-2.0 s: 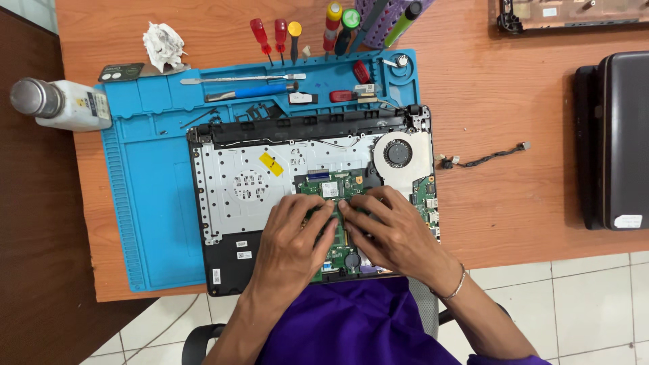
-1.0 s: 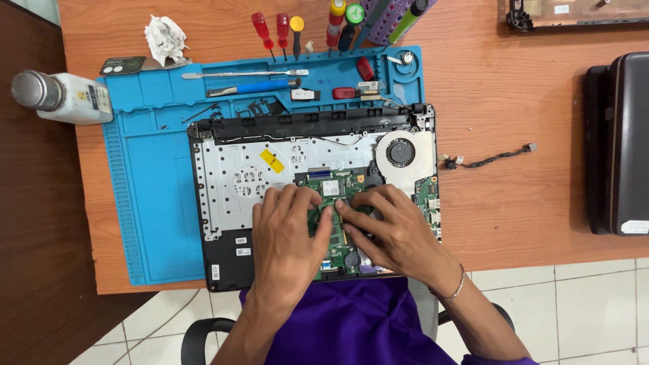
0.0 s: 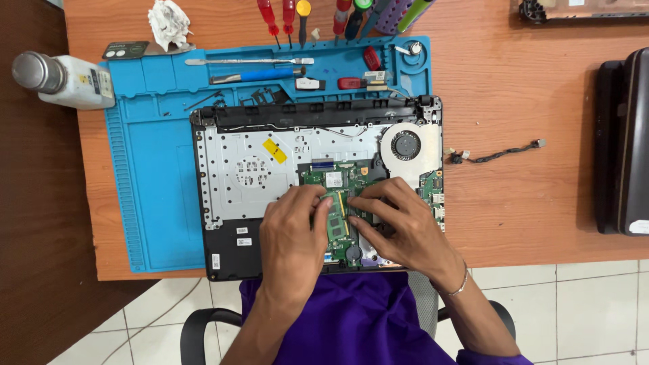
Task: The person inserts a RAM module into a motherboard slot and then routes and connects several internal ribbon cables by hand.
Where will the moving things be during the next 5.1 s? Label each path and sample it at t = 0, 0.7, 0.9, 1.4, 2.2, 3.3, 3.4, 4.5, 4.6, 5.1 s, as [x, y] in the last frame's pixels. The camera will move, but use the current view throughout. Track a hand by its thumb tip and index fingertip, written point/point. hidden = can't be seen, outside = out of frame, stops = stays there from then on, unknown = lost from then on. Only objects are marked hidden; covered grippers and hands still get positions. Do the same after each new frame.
left hand: [328, 201]/[322, 195] [330, 214]/[321, 189] [330, 215]/[323, 193] [326, 217]/[323, 189] [330, 221]/[324, 192] [323, 229]/[317, 201] [324, 233]/[319, 203] [325, 248]/[322, 207] [322, 253]/[321, 209] [317, 246]/[320, 211]
right hand: [352, 221]/[351, 200] [344, 231]/[344, 204] [344, 231]/[344, 203] [344, 233]/[343, 199] [345, 237]/[345, 201] [348, 230]/[345, 199] [348, 229]/[345, 200] [353, 219]/[347, 192] [354, 217]/[349, 191] [345, 250]/[345, 234]

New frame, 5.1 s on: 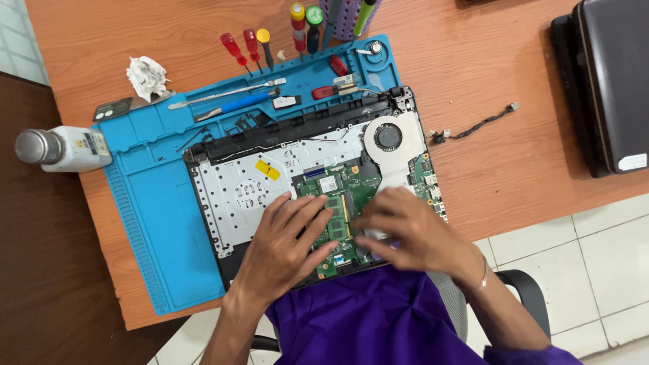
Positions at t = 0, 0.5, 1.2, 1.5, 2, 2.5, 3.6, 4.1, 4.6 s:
left hand: [333, 247]/[329, 212] [334, 245]/[329, 209] [331, 247]/[328, 211] [333, 247]/[329, 210] [331, 249]/[324, 214] [337, 228]/[319, 200] [338, 215]/[331, 218] [338, 213]/[331, 220] [337, 211]/[332, 215]
right hand: [361, 244]/[356, 228] [349, 271]/[347, 237] [349, 272]/[354, 235] [352, 272]/[353, 238] [350, 271]/[351, 229] [354, 271]/[353, 231] [363, 240]/[359, 213] stops

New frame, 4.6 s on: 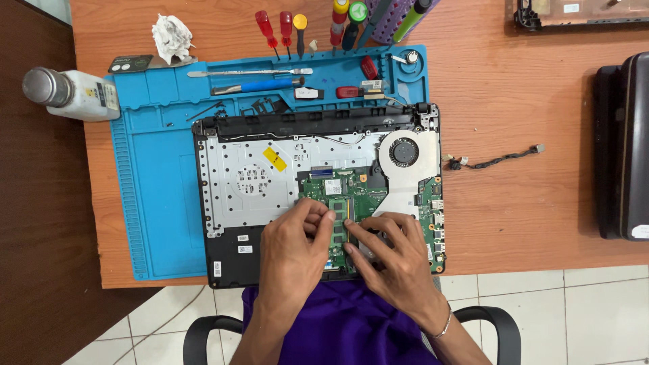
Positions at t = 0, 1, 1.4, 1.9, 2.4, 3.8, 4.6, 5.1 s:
green RAM module: [339, 221] [338, 222] [337, 222] [336, 221] [336, 222] [334, 226] [333, 225] [331, 232]
left hand: [331, 213]/[325, 216] [333, 217]/[321, 213] [325, 242]/[334, 216] [326, 240]/[331, 214] [328, 250]/[330, 221] [338, 254]/[337, 211] [336, 263]/[337, 223] [336, 265]/[331, 217]
right hand: [349, 249]/[349, 223] [352, 245]/[348, 221] [350, 245]/[346, 220] [356, 240]/[347, 219] stops

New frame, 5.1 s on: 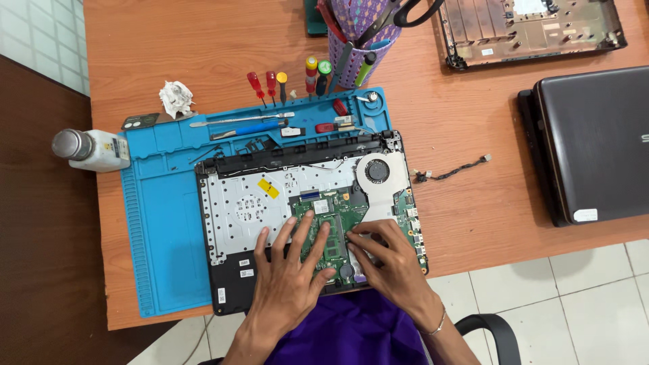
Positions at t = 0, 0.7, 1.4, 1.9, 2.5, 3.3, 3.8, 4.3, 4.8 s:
black cable with end connectors: [454, 171] [454, 171] [454, 171] [454, 171] [446, 183] [451, 172] [390, 186] [369, 185] [362, 182]
left hand: [337, 271]/[327, 227] [210, 240]/[191, 219] [216, 241]/[202, 217] [254, 214]/[253, 228] [406, 192]/[410, 171] [408, 166]/[411, 159] [337, 194]/[337, 190] [316, 192]/[318, 189] [314, 196]/[315, 189]
right hand: [353, 247]/[349, 234] [413, 202]/[415, 182] [399, 208]/[403, 186] [428, 192]/[430, 180] [477, 185]/[479, 169] [486, 177]/[491, 167] [434, 182]/[434, 169] [416, 176]/[411, 168] [410, 179]/[408, 169]

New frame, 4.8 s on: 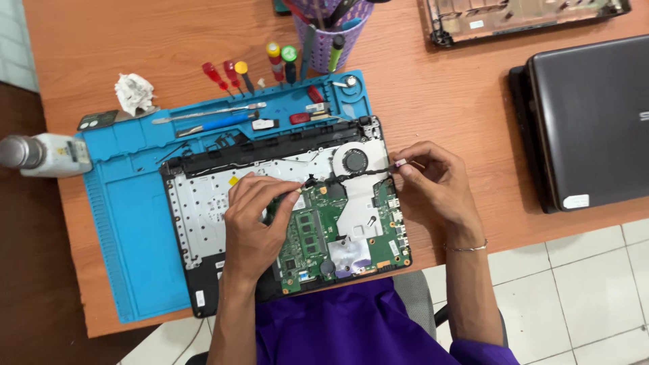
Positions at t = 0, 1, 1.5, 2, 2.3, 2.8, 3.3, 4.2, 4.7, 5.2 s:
black cable with end connectors: [350, 175] [272, 208] [252, 200] [253, 201] [245, 189] [241, 170] [268, 180] [242, 172] [228, 166] [230, 171]
left hand: [297, 193]/[298, 186] [157, 248]/[166, 240] [139, 277]/[150, 268] [237, 218]/[227, 211] [269, 216]/[265, 200] [257, 215]/[253, 201] [227, 212]/[238, 205] [201, 189]/[196, 182] [196, 184]/[186, 178] [193, 184]/[183, 178]
right hand: [402, 169]/[400, 159] [318, 180]/[310, 173] [301, 193]/[298, 181] [309, 211]/[303, 199] [299, 225]/[296, 211] [287, 206]/[275, 192] [295, 182]/[294, 165] [293, 165]/[291, 153] [283, 164]/[283, 154] [293, 159]/[283, 151]

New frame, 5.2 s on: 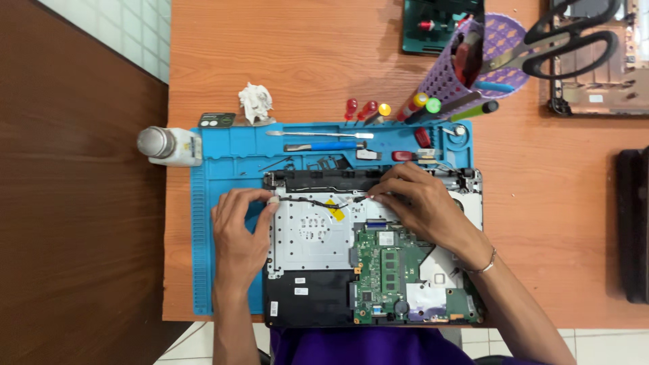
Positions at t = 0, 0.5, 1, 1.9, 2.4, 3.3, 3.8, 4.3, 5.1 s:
black cable with end connectors: [320, 204] [338, 199] [348, 201] [354, 209] [351, 223] [372, 210] [378, 214] [371, 214] [393, 210]
left hand: [276, 205]/[268, 197] [292, 217]/[283, 215] [302, 209]/[295, 204] [313, 223]/[309, 216] [308, 234]/[311, 224] [383, 224]/[378, 209] [400, 221]/[391, 215] [384, 217]/[378, 211] [406, 209]/[402, 204]
right hand: [380, 202]/[372, 193] [396, 208]/[391, 209] [405, 221]/[400, 213] [403, 232]/[398, 216] [403, 231]/[399, 223] [408, 226]/[406, 217] [413, 223]/[411, 217] [458, 218]/[465, 221] [425, 233]/[422, 221]

